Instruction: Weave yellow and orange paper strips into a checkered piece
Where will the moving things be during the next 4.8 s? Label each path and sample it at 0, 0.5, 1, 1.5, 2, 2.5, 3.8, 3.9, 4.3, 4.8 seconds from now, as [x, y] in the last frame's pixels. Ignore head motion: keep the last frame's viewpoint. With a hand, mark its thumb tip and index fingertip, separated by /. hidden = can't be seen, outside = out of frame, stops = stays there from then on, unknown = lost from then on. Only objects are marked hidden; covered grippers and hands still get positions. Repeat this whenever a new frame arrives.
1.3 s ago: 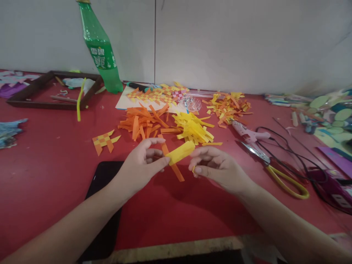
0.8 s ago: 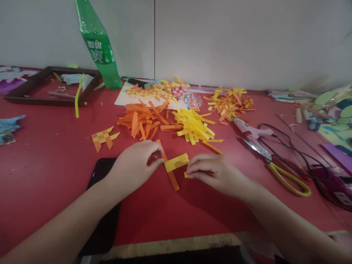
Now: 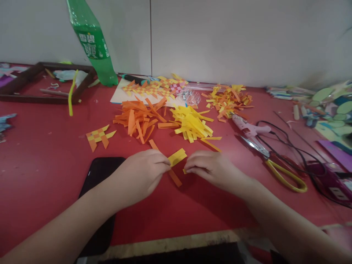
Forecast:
folded yellow paper strip: [185, 171] [188, 165] [177, 171] [193, 167] [194, 165] [191, 162] stops
left hand: [161, 168]/[172, 171] [150, 176]/[170, 169] [153, 173]/[169, 176] [153, 173]/[169, 175] [153, 174]/[170, 172] [153, 175]/[168, 174] [160, 176]/[172, 180] stops
right hand: [188, 168]/[184, 174] [195, 168]/[187, 171] [185, 174]/[178, 177] [184, 171]/[188, 161] [184, 172]/[186, 164] [182, 170]/[182, 163] [185, 168]/[182, 166] [184, 168]/[182, 165] [185, 169]/[182, 166] [186, 170]/[181, 167]

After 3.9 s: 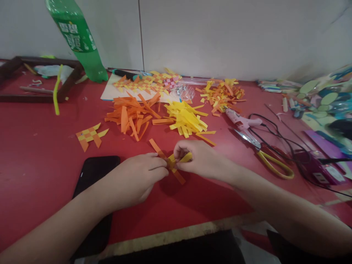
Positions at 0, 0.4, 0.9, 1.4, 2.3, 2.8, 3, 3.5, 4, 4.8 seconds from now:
folded yellow paper strip: [186, 158] [185, 159] [185, 159] [186, 160] [180, 163] stops
left hand: [155, 172]/[168, 177] [156, 175]/[170, 177] [157, 175]/[170, 177] [158, 175]/[172, 175] [155, 177]/[170, 174] [155, 176]/[174, 173] [156, 176]/[174, 171] [157, 176]/[174, 172] [156, 177]/[174, 173] [162, 178]/[171, 175]
right hand: [180, 163]/[178, 160] [181, 164]/[178, 161] [182, 165]/[177, 162] [183, 164]/[178, 164] [183, 158]/[181, 162] [187, 157]/[184, 159] [186, 157]/[185, 158] [191, 175]/[183, 170] [191, 177]/[179, 168] [186, 178]/[179, 178]

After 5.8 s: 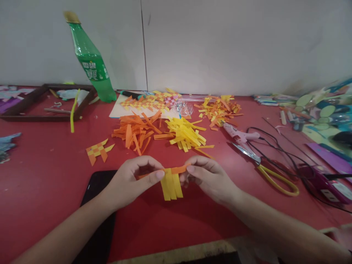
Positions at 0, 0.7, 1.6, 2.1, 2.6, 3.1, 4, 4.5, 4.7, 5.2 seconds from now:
yellow and orange woven paper piece: [171, 182] [174, 183] [163, 185] [178, 196] [174, 183] [174, 189] [174, 178] [170, 183] [169, 185] [168, 194]
folded yellow paper strip: [178, 186] [181, 186] [168, 190] [185, 200] [181, 183] [181, 190] [180, 178] [175, 181] [174, 184] [175, 191]
left hand: [165, 172]/[162, 174] [146, 149]/[160, 150] [170, 178]/[170, 183] [157, 155]/[161, 161] [163, 170]/[160, 164] [169, 177]/[169, 169] [163, 169]/[161, 164] [166, 171]/[163, 164] [166, 173]/[163, 166] [168, 181]/[169, 176]
right hand: [187, 166]/[185, 171] [179, 169]/[182, 171] [174, 175]/[177, 178] [179, 182]/[183, 183] [180, 169]/[182, 171] [176, 172]/[178, 172] [176, 180]/[175, 167] [171, 190]/[175, 171] [171, 190]/[172, 170] [171, 195]/[170, 168]

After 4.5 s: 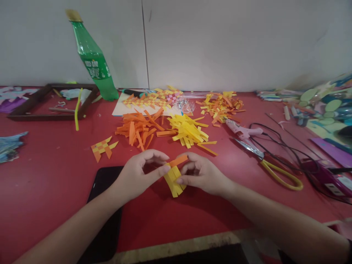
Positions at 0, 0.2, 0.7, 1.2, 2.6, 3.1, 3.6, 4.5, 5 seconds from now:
yellow and orange woven paper piece: [174, 178] [173, 180] [173, 188] [176, 199] [176, 186] [177, 197] [174, 184] [176, 189] [176, 189]
folded yellow paper strip: [179, 176] [178, 179] [179, 186] [182, 196] hidden hidden hidden hidden hidden
left hand: [170, 166]/[167, 160] [170, 168]/[167, 162] [172, 175]/[173, 171] [178, 190]/[177, 181] [175, 175]/[172, 174] [174, 186]/[175, 179] [166, 172]/[169, 156] [175, 200]/[168, 185] [170, 185]/[168, 182]
right hand: [176, 185]/[179, 167] [176, 184]/[176, 165] [176, 189]/[174, 163] [173, 174]/[179, 176] [175, 177]/[179, 179] [175, 187]/[177, 189] [184, 171]/[186, 162] [177, 186]/[175, 180] [177, 187]/[175, 181]

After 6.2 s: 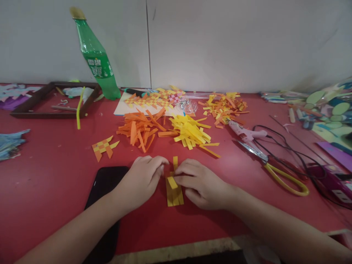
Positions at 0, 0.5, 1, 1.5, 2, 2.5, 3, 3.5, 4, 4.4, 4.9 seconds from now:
orange paper strip: [167, 133] [167, 133] [167, 133] [167, 133] [167, 133] [167, 133] [167, 133] [167, 133] [174, 129] [172, 163] [172, 173]
left hand: [162, 166]/[169, 167] [163, 178]/[162, 175] [163, 174]/[164, 173] [164, 173]/[165, 175] [164, 174]/[164, 175] [165, 174]/[165, 177] [164, 173]/[166, 175] [165, 173]/[167, 176] [162, 160]/[158, 150] [157, 157]/[150, 155] [158, 169]/[159, 165]
right hand: [186, 185]/[172, 185] [184, 183]/[166, 180] [189, 175]/[175, 175] [181, 178]/[176, 180] [181, 173]/[175, 174] [179, 173]/[176, 177] [180, 173]/[175, 175] [173, 135]/[173, 133] [173, 114]/[165, 113] [168, 163]/[159, 159] [184, 170]/[184, 171]

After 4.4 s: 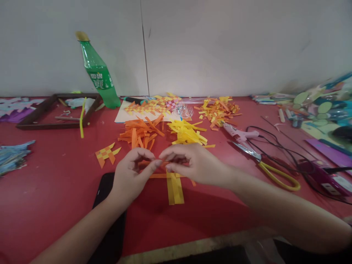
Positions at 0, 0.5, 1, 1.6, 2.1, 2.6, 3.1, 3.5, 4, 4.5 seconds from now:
orange paper strip: [172, 165] [172, 175] [172, 181] [174, 179] [175, 180] [174, 179] stops
left hand: [157, 160]/[151, 159] [159, 172]/[159, 169] [159, 176]/[160, 177] [165, 182]/[163, 185] [163, 180]/[169, 182] [161, 178]/[168, 181] [163, 180]/[169, 182] [162, 180]/[169, 180] [162, 181]/[171, 180] [162, 181]/[174, 180]
right hand: [168, 165]/[160, 162] [183, 172]/[183, 172] [183, 179]/[184, 178] [183, 176]/[184, 175] [181, 174]/[182, 176] [181, 174]/[180, 176] stops

